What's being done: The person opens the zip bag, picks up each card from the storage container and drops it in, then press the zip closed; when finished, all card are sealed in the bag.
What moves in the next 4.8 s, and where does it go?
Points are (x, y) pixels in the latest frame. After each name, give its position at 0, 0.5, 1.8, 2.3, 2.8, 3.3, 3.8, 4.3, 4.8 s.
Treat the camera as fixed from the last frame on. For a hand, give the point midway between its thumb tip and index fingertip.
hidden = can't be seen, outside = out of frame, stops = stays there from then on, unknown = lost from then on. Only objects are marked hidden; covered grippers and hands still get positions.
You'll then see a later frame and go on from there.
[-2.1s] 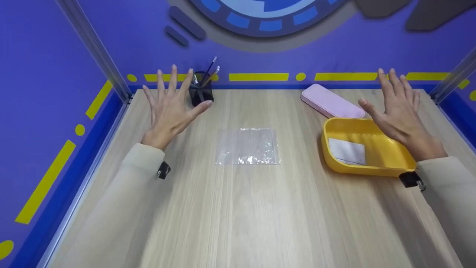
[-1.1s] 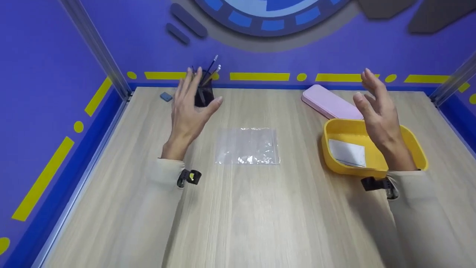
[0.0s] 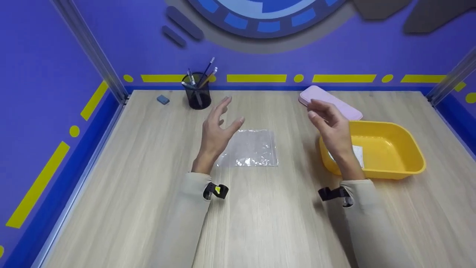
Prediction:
clear plastic zip bag: (247, 148) (247, 148) (246, 144) (243, 143) (240, 140) (239, 138) (240, 135) (242, 133) (250, 119)
left hand: (240, 111) (254, 125) (268, 148) (267, 144) (265, 135) (264, 132) (269, 133) (270, 135) (271, 130)
right hand: (313, 110) (295, 122) (277, 151) (275, 145) (271, 141) (271, 139) (271, 135) stops

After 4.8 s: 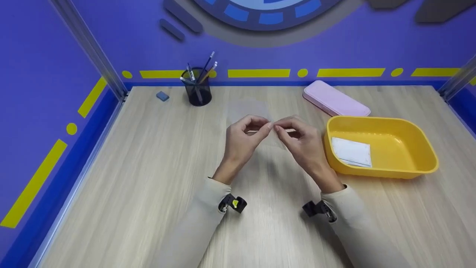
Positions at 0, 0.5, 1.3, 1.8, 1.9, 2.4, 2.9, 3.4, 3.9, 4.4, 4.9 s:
clear plastic zip bag: (250, 116) (257, 113) (253, 116) (253, 116) (254, 116) (254, 111) (255, 114) (262, 117) (270, 115) (265, 115) (265, 113)
right hand: (277, 131) (275, 131) (279, 133) (279, 131) (280, 130) (278, 131) (281, 132) (291, 125) (303, 119) (288, 125) (292, 129)

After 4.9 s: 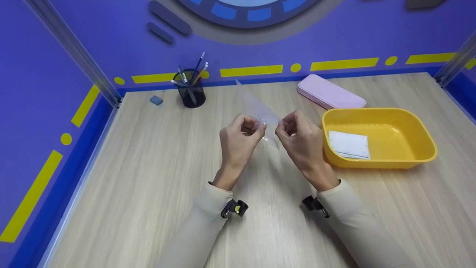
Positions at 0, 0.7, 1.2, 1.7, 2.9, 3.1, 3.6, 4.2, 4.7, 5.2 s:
clear plastic zip bag: (258, 111) (265, 110) (262, 109) (265, 113) (267, 121) (267, 121) (272, 124) (272, 128) (265, 123) (270, 123)
left hand: (263, 128) (255, 127) (258, 122) (258, 129) (248, 123) (247, 124) (262, 128) (261, 120) (251, 117) (256, 121)
right hand: (286, 125) (292, 126) (281, 123) (284, 127) (293, 121) (294, 121) (288, 115) (283, 118) (286, 123) (293, 120)

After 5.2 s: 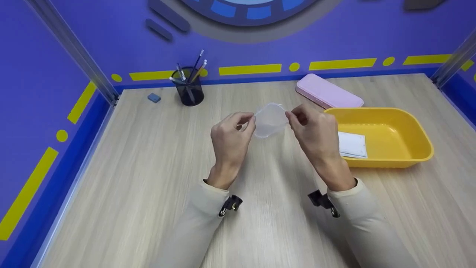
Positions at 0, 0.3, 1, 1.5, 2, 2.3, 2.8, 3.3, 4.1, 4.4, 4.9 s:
left hand: (255, 119) (254, 122) (254, 119) (254, 118) (252, 116) (250, 115) (245, 114) stops
right hand: (292, 118) (288, 122) (291, 123) (294, 118) (294, 117) (309, 108) (330, 104) (342, 118) (331, 137) (332, 138) (335, 134)

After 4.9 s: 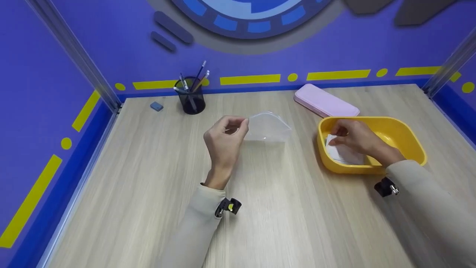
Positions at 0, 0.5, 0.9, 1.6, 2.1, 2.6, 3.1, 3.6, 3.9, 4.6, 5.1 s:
white card: (344, 150) (345, 148) (348, 139) (341, 117) (324, 101) (303, 101) (295, 107) (285, 116) (281, 120) (275, 126) (275, 131)
right hand: (333, 142) (335, 136) (342, 124) (355, 104) (349, 96) (335, 100) (322, 109) (307, 116) (299, 118) (288, 124) (286, 129)

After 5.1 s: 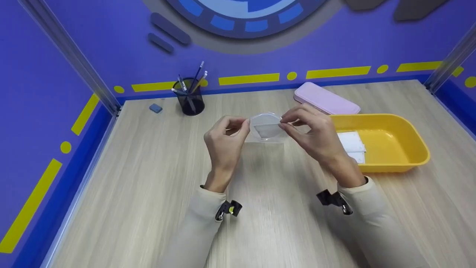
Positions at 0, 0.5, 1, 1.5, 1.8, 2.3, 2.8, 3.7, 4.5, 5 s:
white card: (269, 130) (271, 139) stops
white card: (351, 142) (351, 142) (351, 142) (351, 142) (351, 142) (351, 142) (349, 150) (355, 142) (328, 111) (313, 105)
right hand: (285, 128) (295, 123) (322, 113) (331, 119) (331, 125) (331, 137) (329, 142) (344, 122) (348, 99) (343, 98)

